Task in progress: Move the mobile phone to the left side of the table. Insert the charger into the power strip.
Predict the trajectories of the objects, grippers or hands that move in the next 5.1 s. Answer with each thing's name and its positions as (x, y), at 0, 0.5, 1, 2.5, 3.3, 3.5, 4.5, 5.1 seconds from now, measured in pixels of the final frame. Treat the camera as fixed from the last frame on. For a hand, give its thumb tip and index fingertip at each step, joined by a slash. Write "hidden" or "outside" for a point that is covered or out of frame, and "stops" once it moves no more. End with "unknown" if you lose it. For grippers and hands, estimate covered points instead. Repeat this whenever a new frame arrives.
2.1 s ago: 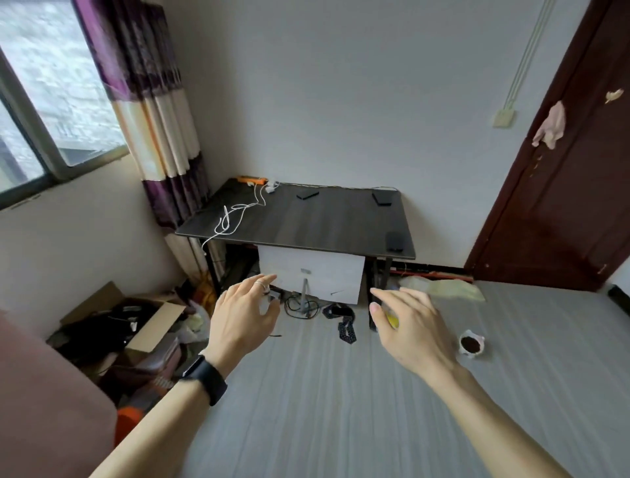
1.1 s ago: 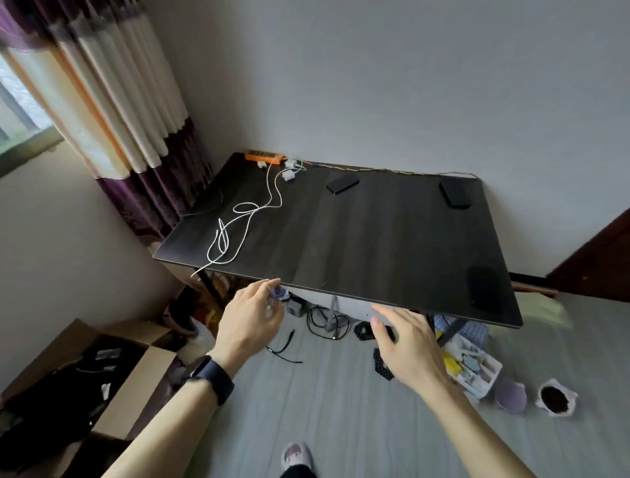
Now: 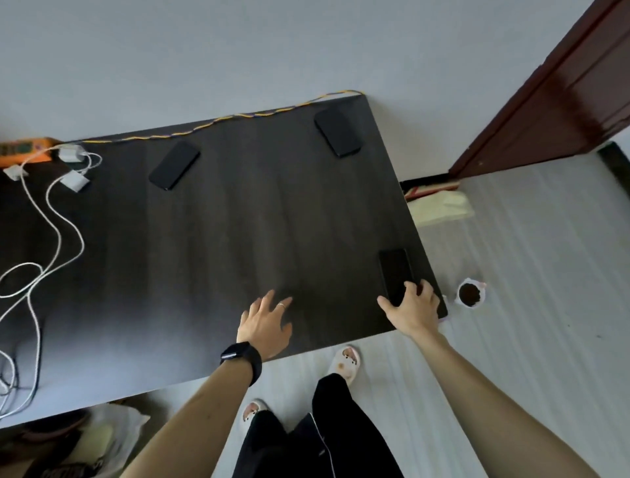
black mobile phone: (397, 274) (396, 280) (176, 338) outside outside outside hidden hidden
small white charger: (14, 172) (14, 172) (14, 172) (14, 172) (14, 172) (14, 172) (10, 180) outside
left hand: (288, 322)/(289, 295) (292, 327)/(289, 298) (144, 331)/(150, 327) outside outside outside (14, 182)/(7, 171) outside
right hand: (380, 298)/(408, 282) (376, 306)/(411, 280) (168, 393)/(177, 323) (59, 380)/(22, 363) (35, 343)/(52, 314) outside (35, 200)/(50, 186) (18, 186)/(19, 156)

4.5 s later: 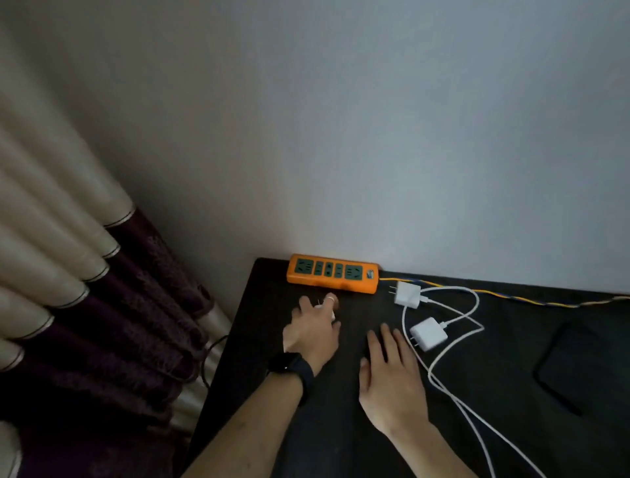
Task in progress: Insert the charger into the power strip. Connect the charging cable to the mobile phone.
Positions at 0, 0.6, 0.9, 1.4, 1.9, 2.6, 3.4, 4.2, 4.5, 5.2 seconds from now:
small white charger: (326, 310) (291, 283) (296, 299) (297, 309) (300, 310) (305, 312) hidden (308, 272) stops
dark multi-head charging cable: (207, 357) hidden hidden hidden hidden hidden hidden (247, 308) (243, 318) (221, 428)
orange power strip: (333, 273) (335, 285) (336, 312) (336, 314) (336, 317) (336, 316) (338, 291) (334, 277) stops
left hand: (339, 319)/(333, 301) (294, 287)/(290, 272) (299, 300)/(296, 273) (299, 313)/(310, 288) (302, 316)/(308, 290) (310, 316)/(307, 289) (309, 275)/(310, 263) (253, 318)/(248, 304) (247, 316)/(251, 317) (234, 422)/(243, 417)
right hand: (362, 359)/(370, 333) (342, 326)/(356, 286) (348, 349)/(363, 314) (348, 349)/(363, 314) (349, 349)/(364, 314) (349, 350)/(363, 315) (350, 352)/(365, 317) (334, 340)/(347, 307) (300, 325)/(308, 287) (222, 392)/(224, 421)

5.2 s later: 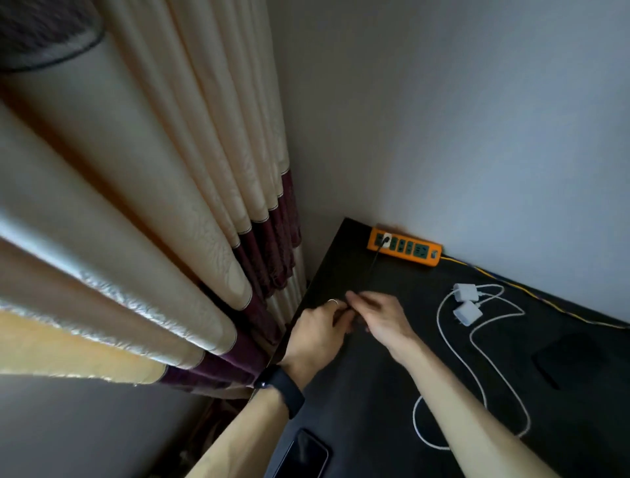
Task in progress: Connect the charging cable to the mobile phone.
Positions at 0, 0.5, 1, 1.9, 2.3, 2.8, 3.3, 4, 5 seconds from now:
dark multi-head charging cable: (352, 307) (332, 333) (340, 435) outside outside outside outside outside outside
left hand: (350, 310)/(351, 310) (306, 383)/(306, 389) (307, 469)/(297, 474) outside outside outside outside outside outside
right hand: (347, 293)/(343, 308) (394, 291)/(376, 306) (371, 414)/(363, 422) outside outside outside outside outside outside

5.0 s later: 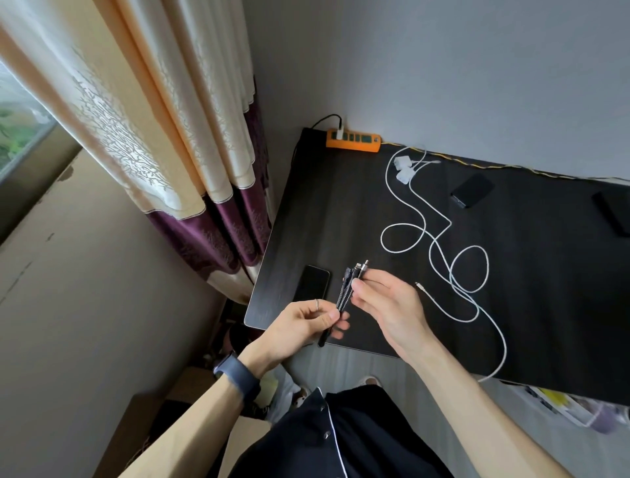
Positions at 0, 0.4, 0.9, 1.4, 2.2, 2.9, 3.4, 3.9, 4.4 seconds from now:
black mobile phone: (312, 286) (312, 286) (312, 286) (312, 286) (313, 283) (328, 271) (313, 298) (338, 290) (315, 284)
dark multi-head charging cable: (344, 296) (343, 318) (351, 316) (365, 311) (388, 326) (363, 323) (388, 319) (376, 328) (365, 349)
left hand: (335, 314)/(344, 318) (338, 326)/(343, 333) (350, 324)/(353, 333) (334, 324)/(321, 331) (318, 275)/(314, 286) (328, 284)/(329, 271) (309, 296)/(318, 272) (301, 275)/(278, 272) (314, 286)/(291, 276)
right hand: (356, 284)/(350, 276) (360, 295)/(373, 280) (351, 311)/(347, 305) (369, 306)/(366, 312) (386, 314)/(379, 311) (371, 299)/(365, 322) (372, 288)/(371, 299) (364, 296)/(376, 309) (375, 297)/(363, 305)

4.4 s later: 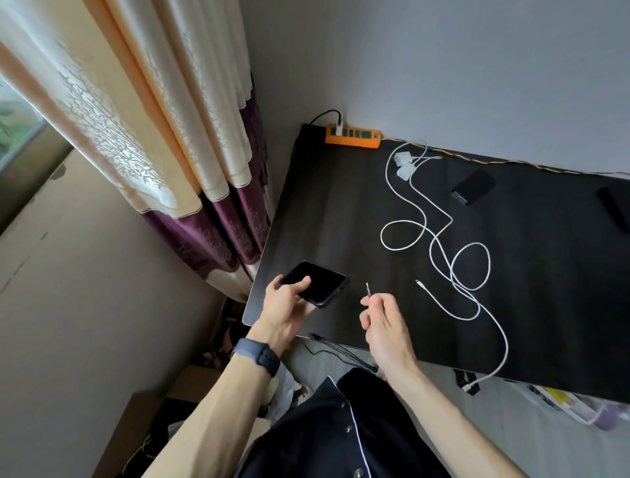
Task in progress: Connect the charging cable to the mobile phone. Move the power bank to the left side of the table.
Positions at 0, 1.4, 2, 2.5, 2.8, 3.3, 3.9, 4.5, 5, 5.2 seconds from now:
black mobile phone: (313, 283) (329, 267) (304, 277) (290, 297) (286, 291) (282, 285) stops
dark multi-head charging cable: (362, 350) (359, 345) (317, 344) (281, 344) (280, 334) (290, 327) (303, 318) stops
left hand: (312, 285)/(289, 275) (323, 288)/(303, 235) (293, 294)/(287, 239) (273, 302)/(281, 260) (280, 294)/(275, 270) (292, 308)/(278, 280) (327, 313)/(322, 304) (460, 275)/(465, 267) (507, 211)/(500, 199) (500, 208)/(490, 190)
right hand: (373, 296)/(361, 305) (363, 306)/(347, 327) (322, 320)/(318, 327) (358, 340)/(358, 303) (361, 350)/(358, 307) (363, 352)/(358, 309) (362, 332)/(358, 307) (536, 305)/(534, 291) (565, 253)/(571, 242) (539, 266)/(549, 245)

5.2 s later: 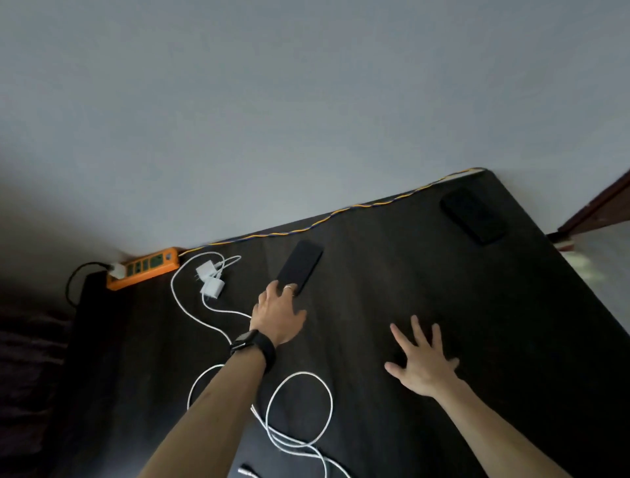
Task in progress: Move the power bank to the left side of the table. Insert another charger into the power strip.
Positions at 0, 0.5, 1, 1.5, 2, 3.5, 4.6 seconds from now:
black power bank: (299, 266) (305, 272) (339, 338) outside outside outside outside
white charger with white cable: (213, 287) (213, 287) (213, 287) (213, 287) (213, 287) (213, 287) (143, 351)
left hand: (305, 310)/(293, 285) (308, 297)/(300, 272) (327, 389)/(327, 363) outside outside (156, 348)/(146, 325) (73, 330)/(102, 334)
right hand: (383, 361)/(391, 319) (381, 366)/(391, 323) (331, 325)/(344, 310) outside/(228, 477) outside (222, 358)/(249, 335) (170, 315)/(172, 344)

